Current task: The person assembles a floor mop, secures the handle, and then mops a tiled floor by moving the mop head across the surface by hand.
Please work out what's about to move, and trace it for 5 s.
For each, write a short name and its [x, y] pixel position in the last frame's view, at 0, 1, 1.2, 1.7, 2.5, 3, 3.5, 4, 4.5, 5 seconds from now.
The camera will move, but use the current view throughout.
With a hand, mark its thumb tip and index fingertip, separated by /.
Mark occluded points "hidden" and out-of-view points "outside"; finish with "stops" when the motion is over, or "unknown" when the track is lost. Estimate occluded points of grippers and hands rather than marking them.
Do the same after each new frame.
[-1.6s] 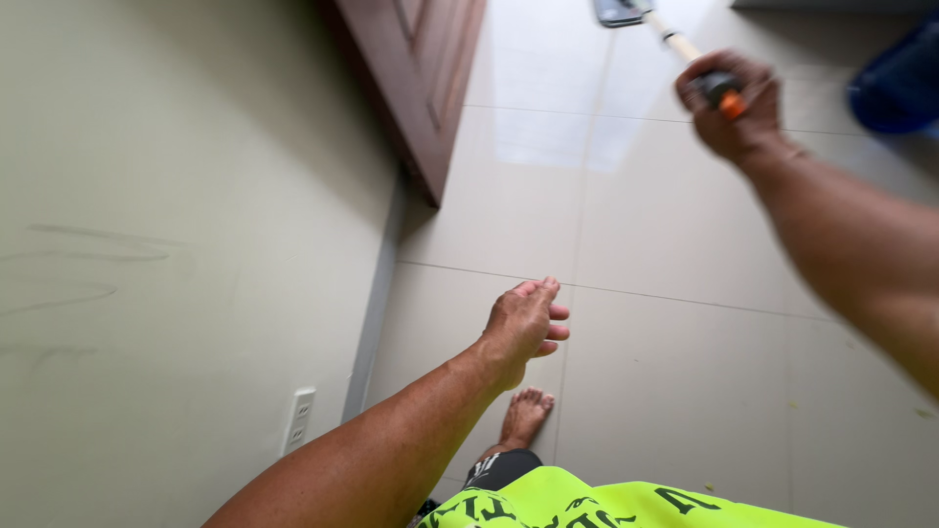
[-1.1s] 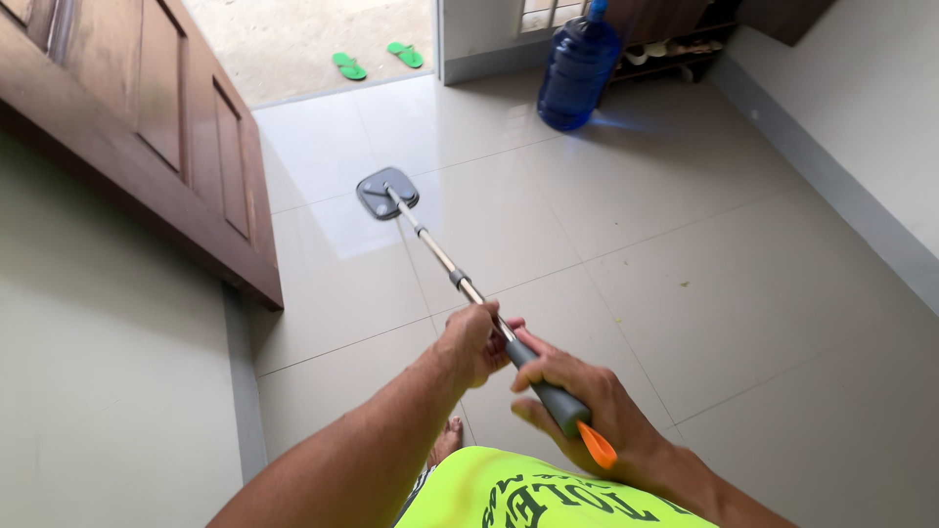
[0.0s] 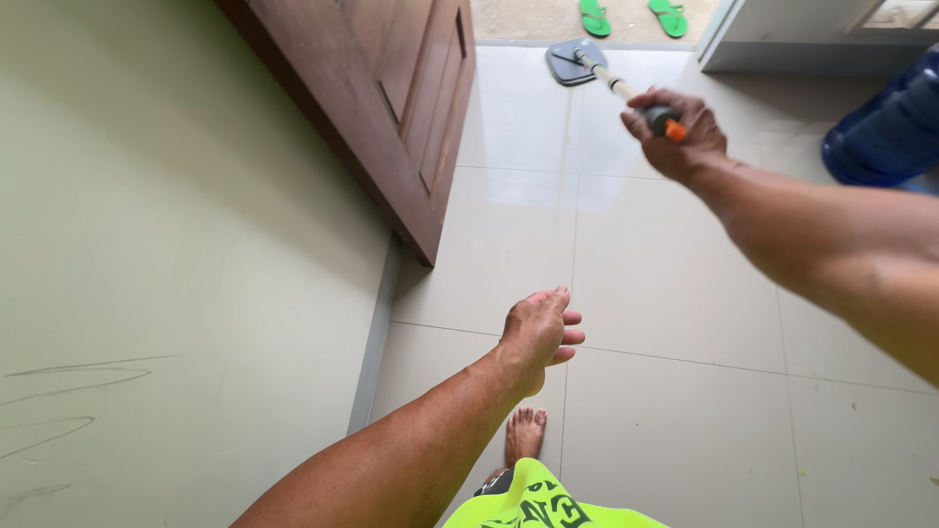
gray flat mop with metal handle: [613, 84] outside outside outside outside outside outside outside outside outside
left hand: [558, 295]/[561, 298] outside outside outside outside outside outside outside outside outside
right hand: [620, 124]/[628, 113] outside outside outside outside unknown

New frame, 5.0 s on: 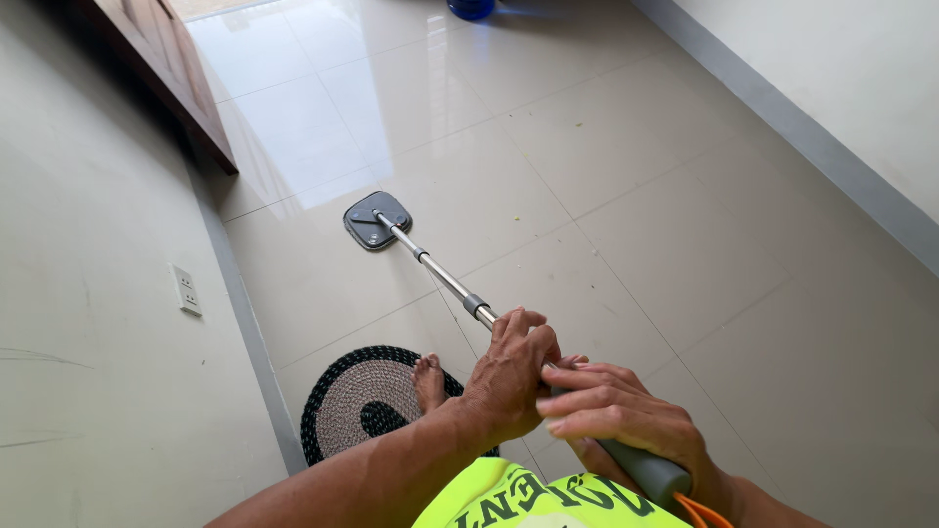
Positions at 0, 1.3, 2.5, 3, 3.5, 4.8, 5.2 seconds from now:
gray flat mop with metal handle: [449, 282] [470, 264] [454, 99] [664, 234] [683, 246] [779, 224] [912, 265]
left hand: [579, 370]/[551, 356] [575, 375]/[575, 336] [488, 283]/[454, 250] [769, 326]/[749, 271] [764, 330]/[750, 326] [800, 285]/[782, 247] outside/[925, 296]
right hand: [561, 441]/[559, 420] [592, 405]/[588, 397] [478, 119]/[485, 125] [836, 349]/[849, 338] [854, 374]/[869, 379] [858, 329]/[883, 313] outside

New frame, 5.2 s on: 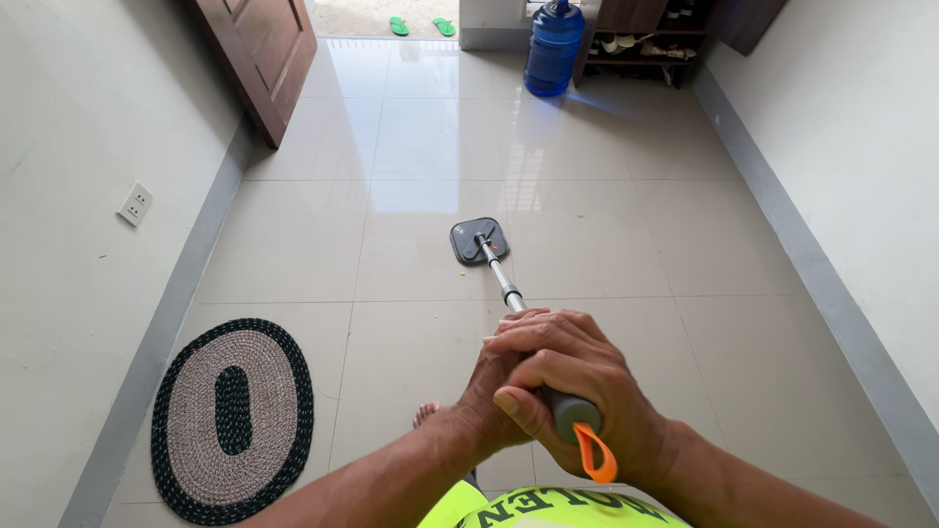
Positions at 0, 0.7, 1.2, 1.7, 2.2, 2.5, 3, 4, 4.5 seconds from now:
gray flat mop with metal handle: [503, 282] [477, 138] [497, 179] [556, 297] [528, 257] [525, 188] [520, 152] [626, 311] [520, 156]
left hand: [587, 391]/[580, 347] [487, 232]/[485, 221] [507, 226]/[525, 248] [604, 367]/[602, 383] [564, 315]/[572, 335] [544, 241]/[545, 245] [516, 234]/[509, 235] [718, 473]/[718, 422] [554, 224]/[557, 203]
right hand: [493, 401]/[518, 391] [479, 184]/[486, 182] [512, 259]/[512, 245] [614, 474]/[614, 435] [580, 363]/[576, 348] [548, 254]/[558, 236] [559, 191]/[554, 195] [681, 489]/[689, 458] [514, 190]/[506, 175]

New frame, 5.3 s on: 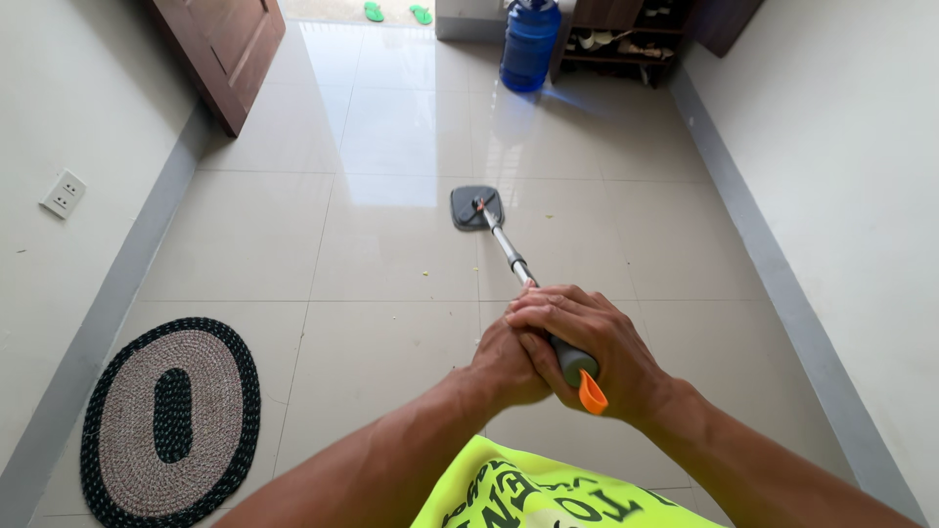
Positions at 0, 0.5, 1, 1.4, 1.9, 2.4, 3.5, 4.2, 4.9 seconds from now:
gray flat mop with metal handle: [509, 252] [558, 349] [508, 215] [500, 118] [565, 166] [691, 286] [593, 139] [721, 264] [636, 229]
left hand: [567, 355]/[573, 310] [636, 520]/[642, 467] [513, 343]/[514, 324] [527, 201]/[515, 186] [656, 213]/[605, 195] [740, 351]/[720, 365] [624, 205]/[602, 203] [739, 301]/[742, 318] [661, 286]/[654, 294]
right hand: [524, 341]/[514, 321] outside/[559, 493] [506, 318]/[498, 299] [496, 149]/[505, 139] [580, 224]/[586, 206] [783, 424]/[785, 386] [600, 168]/[602, 160] [794, 378]/[797, 356] [687, 356]/[686, 346]

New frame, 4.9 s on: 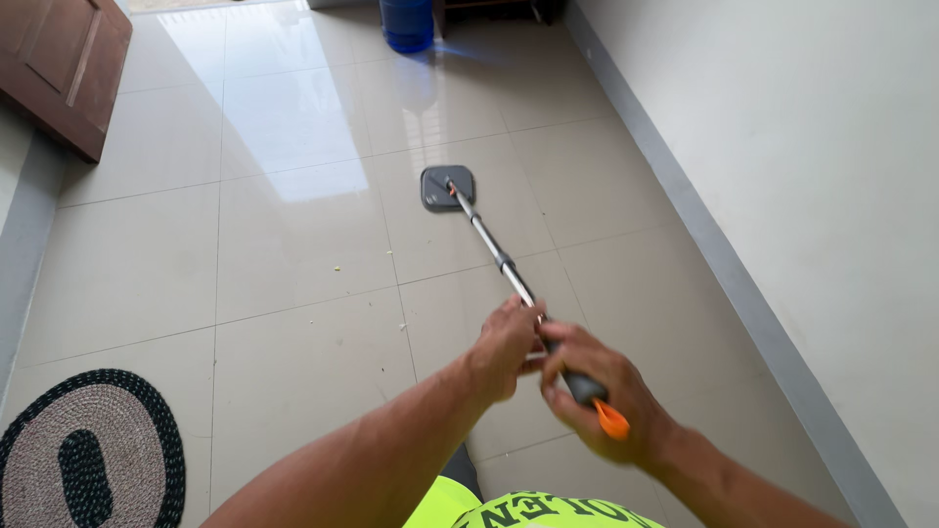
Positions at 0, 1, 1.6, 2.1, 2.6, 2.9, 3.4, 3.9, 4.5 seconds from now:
gray flat mop with metal handle: [494, 248] [511, 187] [639, 297] [556, 213] [522, 164] [567, 242] [643, 278] [542, 221] [520, 148]
left hand: [536, 303]/[536, 309] [542, 227]/[553, 243] [670, 331]/[687, 345] [587, 271]/[602, 273] [547, 224]/[541, 222] [623, 302]/[602, 292] [700, 340]/[681, 341] [551, 234]/[566, 245] [549, 204]/[525, 177]
right hand: [551, 398]/[549, 387] [573, 264]/[564, 256] [888, 392]/[760, 391] [607, 256]/[600, 266] [571, 194]/[561, 203] [644, 321]/[630, 322] [798, 460]/[783, 398] [581, 283]/[596, 274] [526, 166]/[531, 164]

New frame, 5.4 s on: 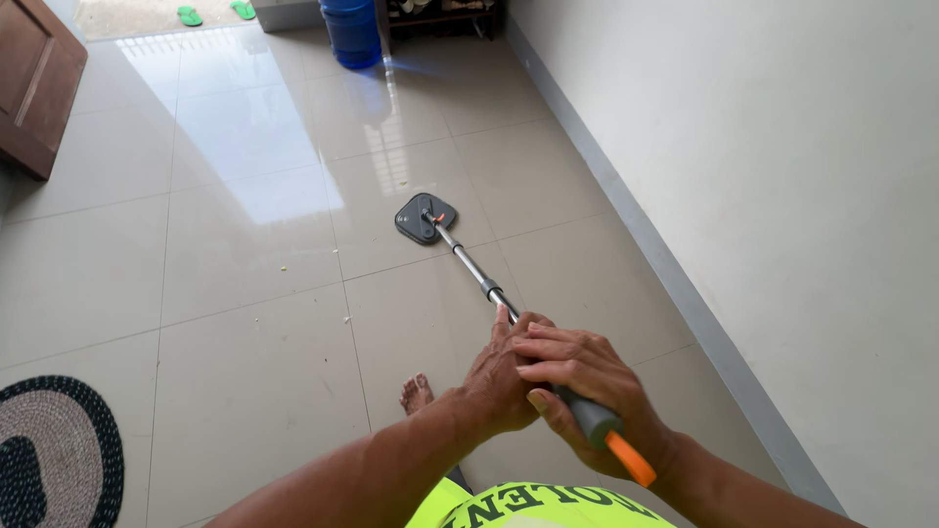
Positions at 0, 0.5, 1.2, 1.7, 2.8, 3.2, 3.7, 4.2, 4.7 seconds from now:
gray flat mop with metal handle: [478, 274] [420, 172] [408, 126] [547, 237] [438, 107] [488, 87] [631, 202] [611, 204] [477, 125]
left hand: [562, 396]/[575, 362] [459, 287]/[440, 243] [427, 176]/[427, 189] [573, 268]/[591, 285] [419, 204]/[436, 216] [466, 211]/[483, 226] [644, 214]/[645, 238] [647, 248]/[625, 247] [484, 200]/[490, 210]
right hand: [532, 402]/[528, 382] [448, 242]/[446, 221] [416, 147]/[419, 138] [624, 335]/[622, 301] [444, 125]/[439, 121] [513, 112]/[503, 112] [765, 286]/[740, 267] [689, 296]/[711, 294] [491, 173]/[494, 169]

